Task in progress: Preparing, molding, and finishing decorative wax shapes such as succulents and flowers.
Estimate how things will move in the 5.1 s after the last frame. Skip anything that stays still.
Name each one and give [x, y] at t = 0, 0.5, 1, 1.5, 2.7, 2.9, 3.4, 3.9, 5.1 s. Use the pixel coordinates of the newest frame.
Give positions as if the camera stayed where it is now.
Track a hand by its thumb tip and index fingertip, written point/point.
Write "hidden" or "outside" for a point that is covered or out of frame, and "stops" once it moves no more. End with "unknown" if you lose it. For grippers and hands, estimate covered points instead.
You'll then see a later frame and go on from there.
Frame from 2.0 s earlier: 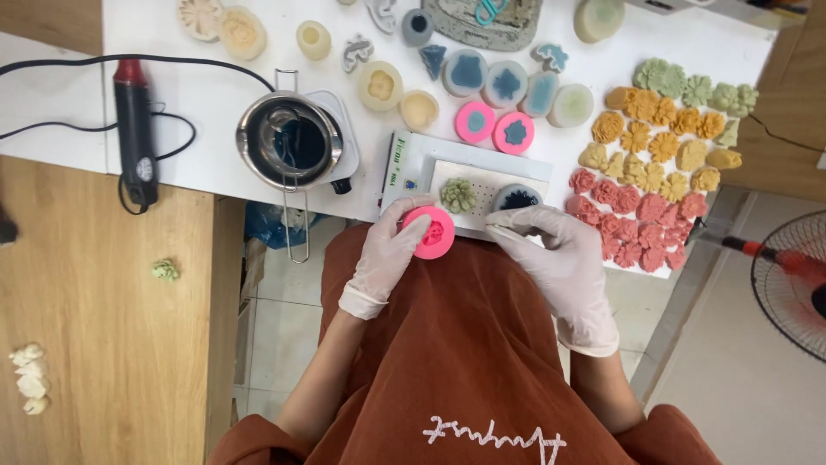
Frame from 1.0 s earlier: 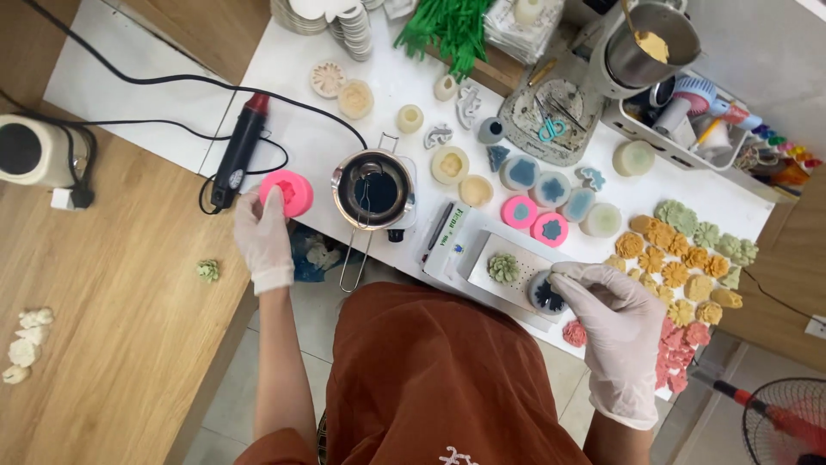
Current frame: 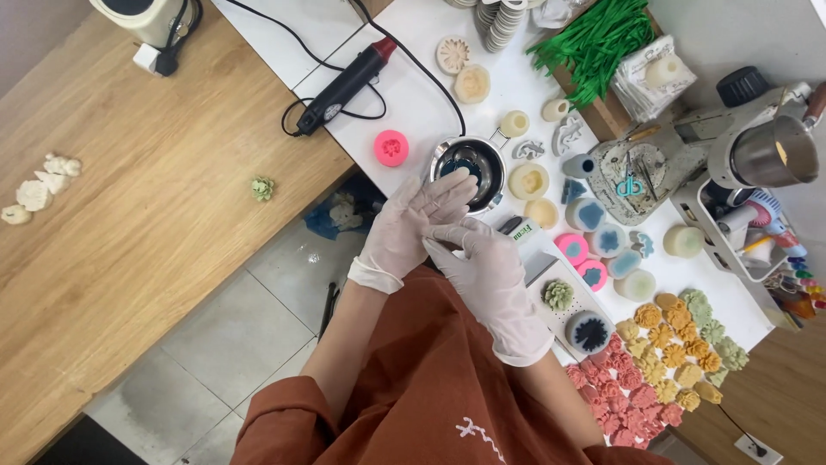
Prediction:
large green wax succulent: [558, 294] [558, 294] [558, 294] [558, 294] [558, 294] [573, 303] [623, 327] [630, 333] [631, 338]
left hand: [412, 173]/[461, 174] [390, 177]/[434, 175] [198, 188]/[237, 160] [221, 176]/[261, 157] [592, 328]/[621, 281] [600, 328]/[629, 294] [685, 382]/[703, 323] [702, 366]/[708, 341] [704, 350]/[690, 338]
right hand: [430, 246]/[430, 228] [435, 247]/[437, 226] [474, 252]/[479, 235] [478, 251]/[479, 233] [780, 377]/[762, 348] [783, 397]/[768, 367] [758, 391]/[742, 366] [725, 393]/[717, 371] [720, 378]/[712, 363]

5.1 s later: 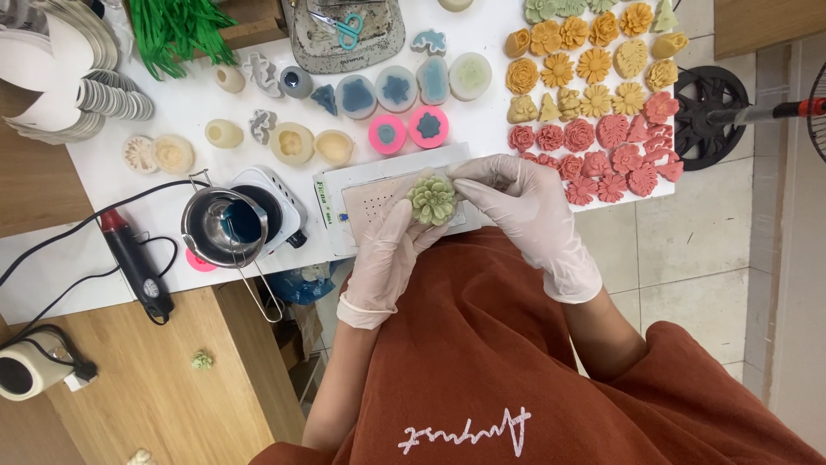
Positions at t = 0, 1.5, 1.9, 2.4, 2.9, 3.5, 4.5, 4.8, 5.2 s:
large green wax succulent: [432, 200] [414, 226] [407, 232] [397, 239] [391, 238] [383, 239] stops
left hand: [403, 201]/[426, 173] [382, 234]/[415, 192] [367, 242]/[411, 197] [363, 252]/[400, 202] [359, 252]/[395, 200] [349, 255]/[388, 200] stops
right hand: [465, 187]/[458, 172] [445, 212]/[443, 187] [438, 219]/[436, 191] [417, 228]/[416, 202] [417, 220]/[405, 201] [414, 227]/[391, 212] [416, 243]/[388, 214] [411, 248]/[383, 220] [397, 253]/[374, 222]

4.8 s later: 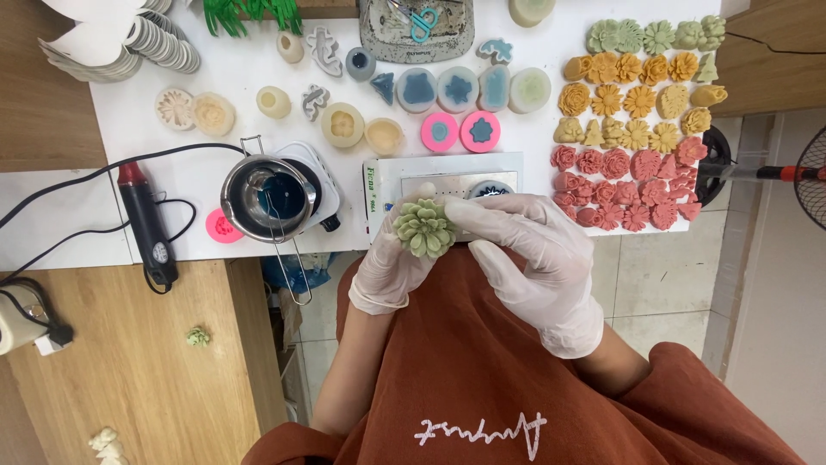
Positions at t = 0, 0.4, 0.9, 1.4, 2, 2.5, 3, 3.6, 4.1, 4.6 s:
large green wax succulent: [423, 227] [423, 225] [421, 224] [401, 224] [204, 286] [201, 326] [208, 360] [219, 372] [190, 380] [213, 316]
left hand: [391, 240]/[430, 188] [392, 238]/[429, 189] [390, 237]/[428, 189] [367, 233]/[406, 188] [170, 316]/[193, 258] [181, 349]/[189, 316] [189, 380]/[197, 350] [199, 386]/[201, 361] [166, 388]/[177, 352] [190, 330]/[190, 288]
right hand: [479, 238]/[464, 206] [465, 242]/[456, 206] [464, 244]/[456, 205] [470, 258]/[463, 207] [428, 283]/[422, 235] [375, 310]/[382, 256] [366, 304]/[370, 260] [368, 293]/[362, 263] [355, 290]/[348, 263] [313, 297]/[289, 251]

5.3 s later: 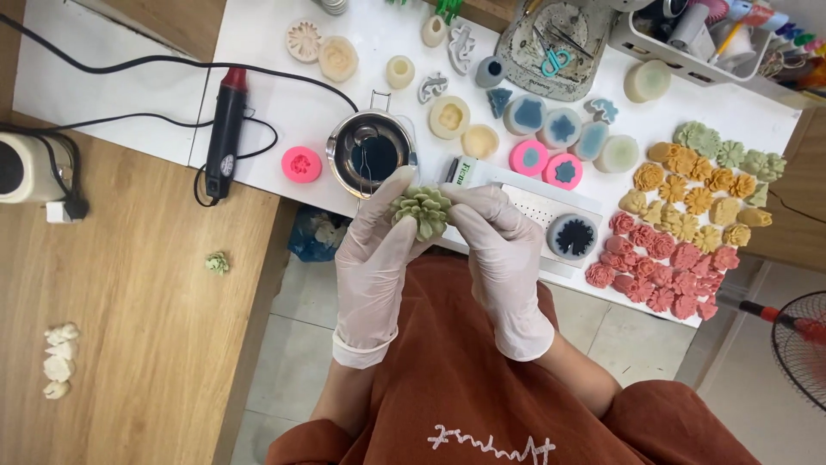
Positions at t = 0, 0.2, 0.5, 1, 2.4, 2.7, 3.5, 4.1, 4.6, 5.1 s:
large green wax succulent: [422, 212] [440, 212] [466, 214] [496, 207] [512, 201] [522, 201] [458, 169] [260, 244] [240, 303] [232, 307]
left hand: [409, 223]/[405, 177] [441, 228]/[425, 178] [467, 231]/[447, 179] [502, 228]/[484, 172] [486, 174]/[519, 159] [502, 169]/[547, 163] [478, 190]/[457, 130] [293, 242]/[240, 219] [257, 293]/[220, 294] [253, 296]/[215, 301]
right hand: [459, 212]/[452, 193] [471, 214]/[471, 197] [497, 217]/[505, 199] [521, 215]/[529, 205] [564, 209]/[558, 186] [581, 201]/[574, 177] [570, 199]/[567, 178] [535, 210]/[527, 189] [507, 226]/[501, 207] [492, 242]/[487, 218]

